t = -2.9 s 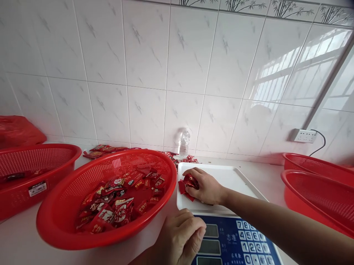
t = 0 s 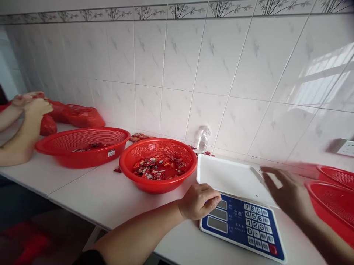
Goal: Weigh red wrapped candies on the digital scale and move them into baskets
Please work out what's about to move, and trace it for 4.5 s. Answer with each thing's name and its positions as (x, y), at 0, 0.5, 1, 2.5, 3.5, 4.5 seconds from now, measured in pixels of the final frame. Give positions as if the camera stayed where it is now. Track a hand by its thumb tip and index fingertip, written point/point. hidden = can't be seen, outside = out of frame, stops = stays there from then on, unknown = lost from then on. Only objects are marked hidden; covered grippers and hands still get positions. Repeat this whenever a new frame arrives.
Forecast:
red plastic basket of candies: (158, 164) (164, 164) (160, 169) (151, 176) (183, 189) (183, 189)
left hand: (219, 201)/(221, 205) (181, 187)/(179, 179) (159, 215)/(169, 206) (104, 171)/(93, 161) unknown
right hand: (267, 178)/(264, 173) (222, 235)/(211, 232) (218, 234)/(209, 231) (221, 226)/(213, 224) (224, 222)/(216, 219) (224, 219)/(216, 217)

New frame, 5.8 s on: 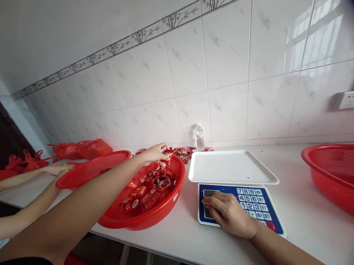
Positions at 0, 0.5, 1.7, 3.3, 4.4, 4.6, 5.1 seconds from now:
handful of red wrapped candies: (165, 151) (209, 163) (213, 166) stops
few red wrapped candies: hidden hidden hidden hidden (193, 157) (197, 166) (197, 168)
left hand: (171, 162)/(169, 154) (215, 161)/(214, 152) (144, 201)/(144, 193) unknown
right hand: (211, 205)/(203, 205) (213, 201)/(204, 201) (214, 206)/(207, 204) (213, 202)/(205, 201) (214, 199)/(206, 198) stops

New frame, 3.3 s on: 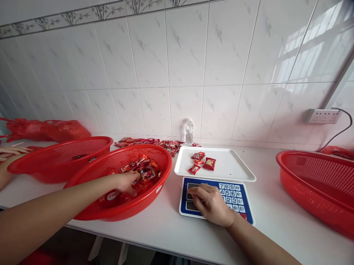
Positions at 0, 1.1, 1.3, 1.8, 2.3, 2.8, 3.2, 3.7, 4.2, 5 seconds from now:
few red wrapped candies: hidden (180, 152) (183, 161) (182, 163) stops
square red candy packet: (210, 163) (210, 163) (210, 163) (210, 163) (210, 163) (210, 163) (210, 163) (210, 163) (210, 163) (205, 152)
right hand: (195, 196)/(188, 195) (197, 194)/(189, 193) (197, 193)/(190, 192) (197, 193)/(189, 192) (197, 194)/(190, 193) (196, 194)/(194, 197) (204, 175)/(199, 175) (221, 175)/(220, 169) (197, 158)/(201, 149) (206, 149)/(210, 149)

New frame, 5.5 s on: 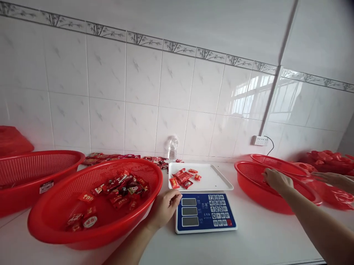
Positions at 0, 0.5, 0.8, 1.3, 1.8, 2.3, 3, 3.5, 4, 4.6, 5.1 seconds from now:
handful of red wrapped candies: (184, 178) (184, 178) (179, 180) (183, 175) (193, 171) (191, 172) (204, 158) (245, 153) hidden hidden hidden
small red wrapped candy: hidden hidden hidden hidden hidden hidden (191, 171) (191, 171) (191, 171) (188, 172) (252, 171)
right hand: (263, 172)/(265, 179) (226, 168)/(226, 166) (177, 181)/(178, 172) (178, 180)/(179, 176) (191, 174)/(192, 166) (188, 174)/(191, 172) (199, 157)/(200, 159) (240, 153)/(243, 157) unknown

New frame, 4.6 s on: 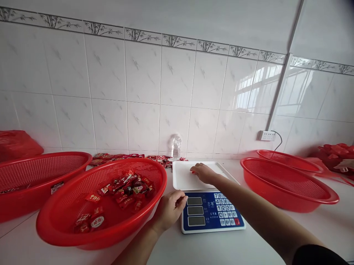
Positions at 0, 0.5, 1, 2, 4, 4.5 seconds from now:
small red wrapped candy: (193, 171) (261, 168) hidden hidden hidden hidden
left hand: (186, 198)/(185, 205) (186, 196)/(185, 205) (187, 195)/(185, 201) (192, 203)/(190, 210) (132, 224)/(142, 215) (120, 232)/(120, 215)
right hand: (191, 175)/(191, 172) (261, 167)/(256, 166) (225, 162)/(218, 150) (229, 241)/(235, 253) unknown

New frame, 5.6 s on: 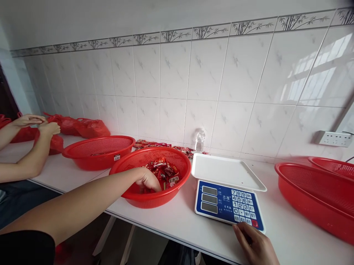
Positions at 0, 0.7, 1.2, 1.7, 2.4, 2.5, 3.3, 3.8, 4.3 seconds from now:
handful of small red candies: hidden (155, 190) (179, 157) (213, 172) stops
left hand: (157, 201)/(155, 203) (147, 205)/(153, 205) (180, 166)/(186, 162) (209, 161)/(208, 155) (163, 196)/(163, 192) (167, 190)/(170, 181) (166, 183)/(170, 172) (166, 178)/(170, 171) (176, 188)/(179, 180)

